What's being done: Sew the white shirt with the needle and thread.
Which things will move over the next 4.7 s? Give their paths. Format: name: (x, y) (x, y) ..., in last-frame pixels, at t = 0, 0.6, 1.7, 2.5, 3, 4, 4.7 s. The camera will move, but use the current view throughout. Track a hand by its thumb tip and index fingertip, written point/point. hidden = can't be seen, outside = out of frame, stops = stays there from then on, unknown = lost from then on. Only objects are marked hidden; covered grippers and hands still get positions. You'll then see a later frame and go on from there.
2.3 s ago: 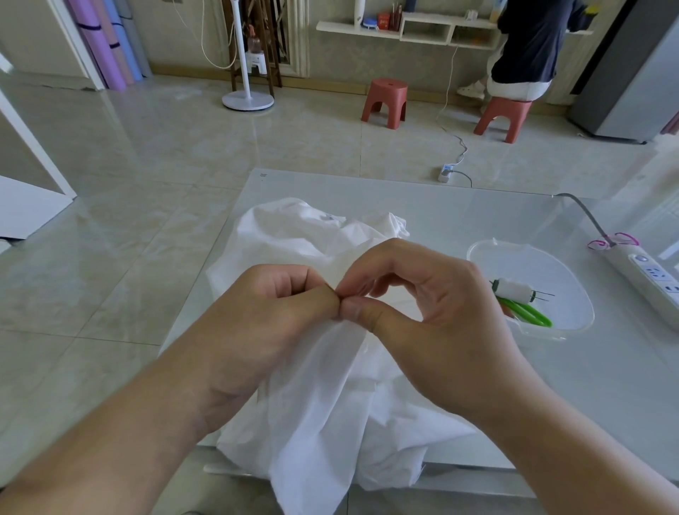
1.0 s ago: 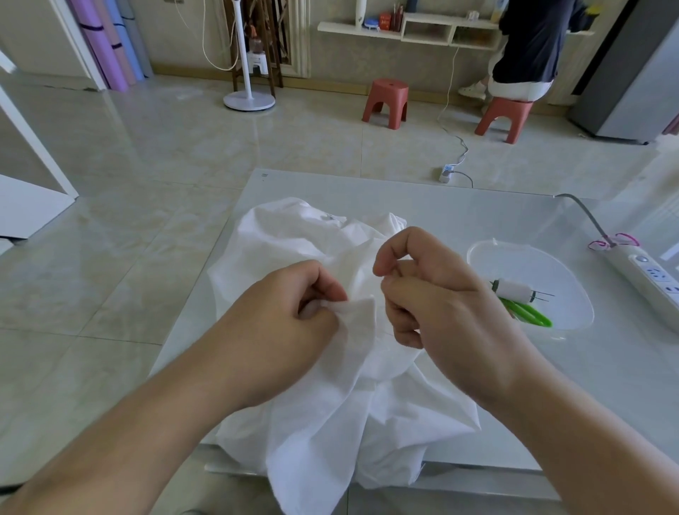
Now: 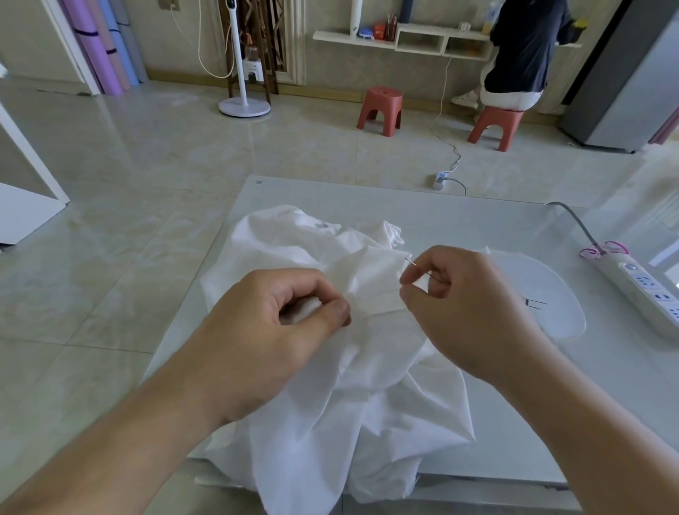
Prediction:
sewing needle with thread: (415, 267) (402, 291) hidden (380, 307) (397, 285) hidden hidden
left hand: (345, 307)/(348, 330) (344, 303)/(344, 325) (336, 301)/(339, 325) (336, 302)/(339, 323) (330, 296)/(337, 310) (334, 316)/(341, 287) (337, 305)/(330, 307)
right hand: (406, 286)/(407, 292) (365, 310)/(378, 325) (364, 313)/(360, 301) (341, 320)/(356, 337) (381, 311)/(395, 327) (359, 297)/(366, 319) (355, 302)/(364, 319)

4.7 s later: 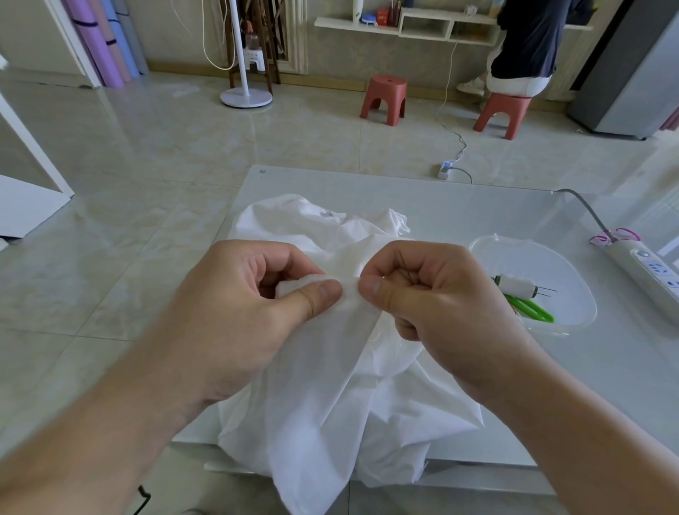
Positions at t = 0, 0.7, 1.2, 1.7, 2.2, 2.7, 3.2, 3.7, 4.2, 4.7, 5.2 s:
sewing needle with thread: hidden hidden (363, 280) (358, 292) (360, 290) (360, 296) (360, 294) (358, 294) (359, 297) (343, 284) (346, 272)
left hand: (346, 289)/(338, 292) (327, 276)/(341, 272) (326, 273)/(343, 266) (326, 276)/(345, 276) (324, 277)/(344, 274) (332, 280)/(341, 294) (336, 288)/(342, 277) (337, 285)/(340, 285) (349, 285)/(347, 291) (349, 283)/(344, 291) (341, 274)/(337, 284)
right hand: (362, 288)/(372, 304) (396, 267)/(390, 279) (378, 283)/(390, 304) (373, 294)/(379, 315) (378, 292)/(382, 310) (379, 299)/(387, 310) (376, 292)/(390, 306) (369, 302)/(383, 308) (364, 307)/(374, 311) (337, 306)/(360, 311) (369, 301)/(354, 291)

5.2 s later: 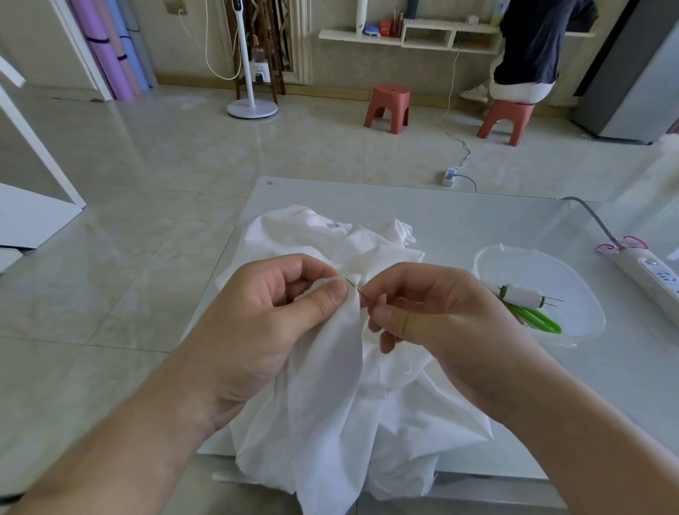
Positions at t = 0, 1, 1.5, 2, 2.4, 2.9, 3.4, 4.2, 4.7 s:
sewing needle with thread: (354, 287) (342, 295) (351, 304) (365, 303) (415, 233) (433, 224) (446, 204) (389, 275) (374, 285)
left hand: (351, 289)/(346, 299) (361, 301)/(362, 308) (351, 310)/(341, 324) (356, 309)/(348, 325) (333, 310)/(357, 290) (325, 322)/(373, 328) (368, 326)/(368, 341) (345, 303)/(341, 322) (352, 306)/(352, 321)
right hand: (377, 315)/(363, 305) (373, 310)/(382, 291) (356, 317)/(359, 310) (372, 304)/(377, 302) (408, 265)/(409, 263) (425, 275)/(429, 257) (442, 245)/(437, 242) (389, 306)/(401, 325) (358, 317)/(362, 326)

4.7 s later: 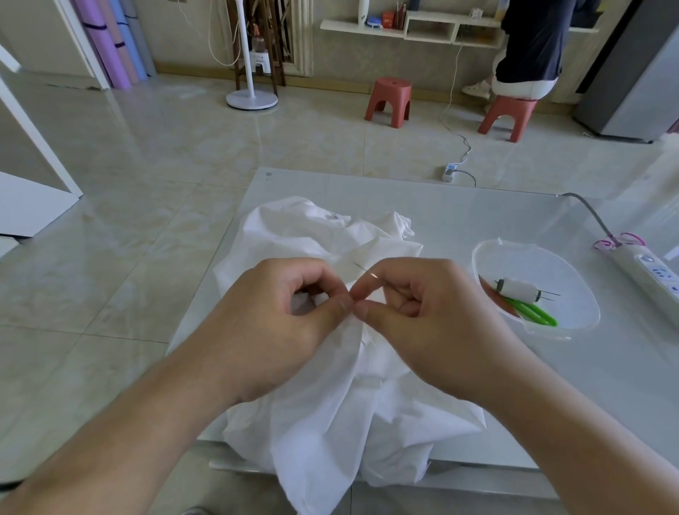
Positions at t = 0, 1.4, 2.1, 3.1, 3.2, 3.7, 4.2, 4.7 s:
sewing needle with thread: (371, 274) (388, 257) (426, 263) (387, 248) (387, 248) (389, 248) (403, 251) (395, 249)
left hand: (350, 294)/(349, 310) (350, 293)/(345, 313) (340, 289)/(337, 306) (368, 323)/(354, 276) (355, 311)/(348, 275) (345, 290)/(343, 295) (342, 276)/(345, 289) (344, 275)/(344, 288)
right hand: (355, 306)/(359, 314) (379, 295)/(389, 309) (435, 300)/(437, 299) (385, 279)/(388, 298) (385, 280)/(389, 298) (374, 292)/(381, 304) (376, 287)/(379, 282) (375, 284)/(384, 299)

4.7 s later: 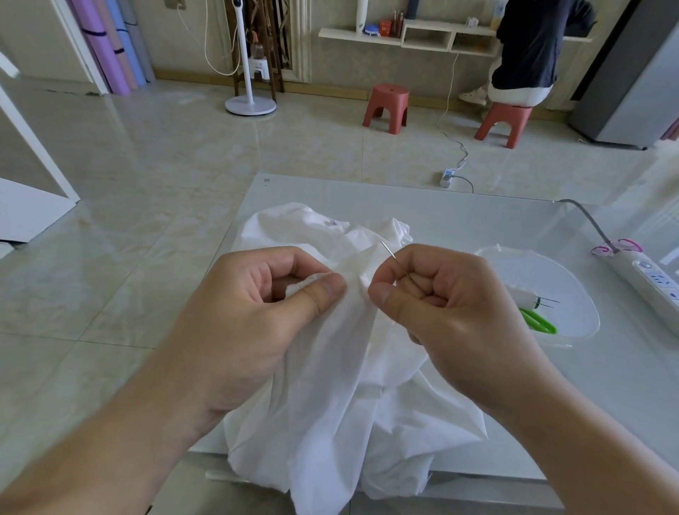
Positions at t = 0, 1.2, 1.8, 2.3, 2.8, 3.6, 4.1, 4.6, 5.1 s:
sewing needle with thread: (395, 257) (388, 253) (376, 290) (379, 295) (382, 296) (381, 296) (379, 296) (377, 296) (370, 293)
left hand: (343, 284)/(344, 297) (334, 281)/(353, 283) (334, 278)/(353, 278) (335, 281)/(354, 287) (338, 281)/(362, 282) (342, 278)/(362, 281) (342, 285)/(356, 285) (341, 288)/(350, 289) (344, 279)/(341, 295)
right hand: (375, 292)/(384, 308) (396, 276)/(388, 293) (389, 295)/(407, 320) (384, 297)/(404, 323) (395, 304)/(406, 326) (384, 299)/(395, 327) (386, 296)/(397, 319) (383, 294)/(396, 314) (379, 300)/(389, 317)

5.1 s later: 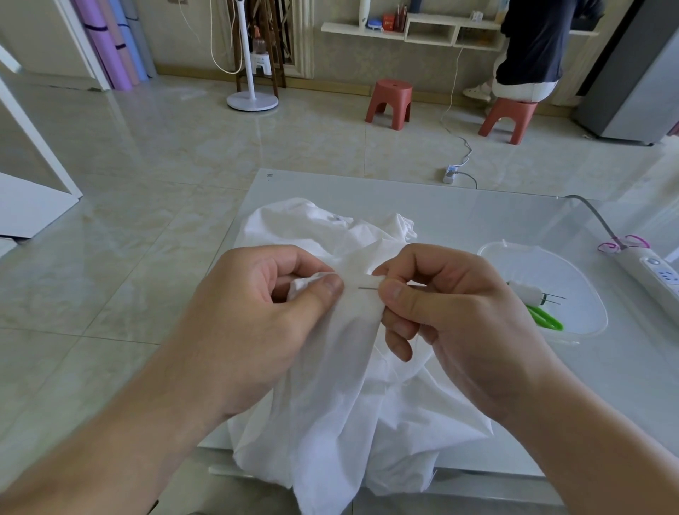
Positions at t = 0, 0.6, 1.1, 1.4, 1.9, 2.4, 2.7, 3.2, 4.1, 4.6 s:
sewing needle with thread: (376, 288) (373, 288) (357, 277) (357, 274) (353, 272) (341, 285) (351, 292) (381, 273) (428, 223) (425, 210)
left hand: (349, 273)/(346, 290) (365, 284)/(359, 291) (365, 286)/(359, 293) (345, 276)/(353, 284) (350, 275)/(347, 283) (370, 283)/(368, 294) (357, 302)/(350, 319) (358, 297)/(357, 317) (335, 311)/(376, 309) (362, 315)/(381, 335)
right hand: (385, 295)/(395, 312) (376, 302)/(395, 309) (368, 292)/(370, 310) (380, 291)/(366, 286) (380, 297)/(377, 297) (366, 294)/(359, 267) (356, 305)/(355, 297) (374, 295)/(377, 293) (416, 246)/(419, 250) (417, 268)/(415, 255)

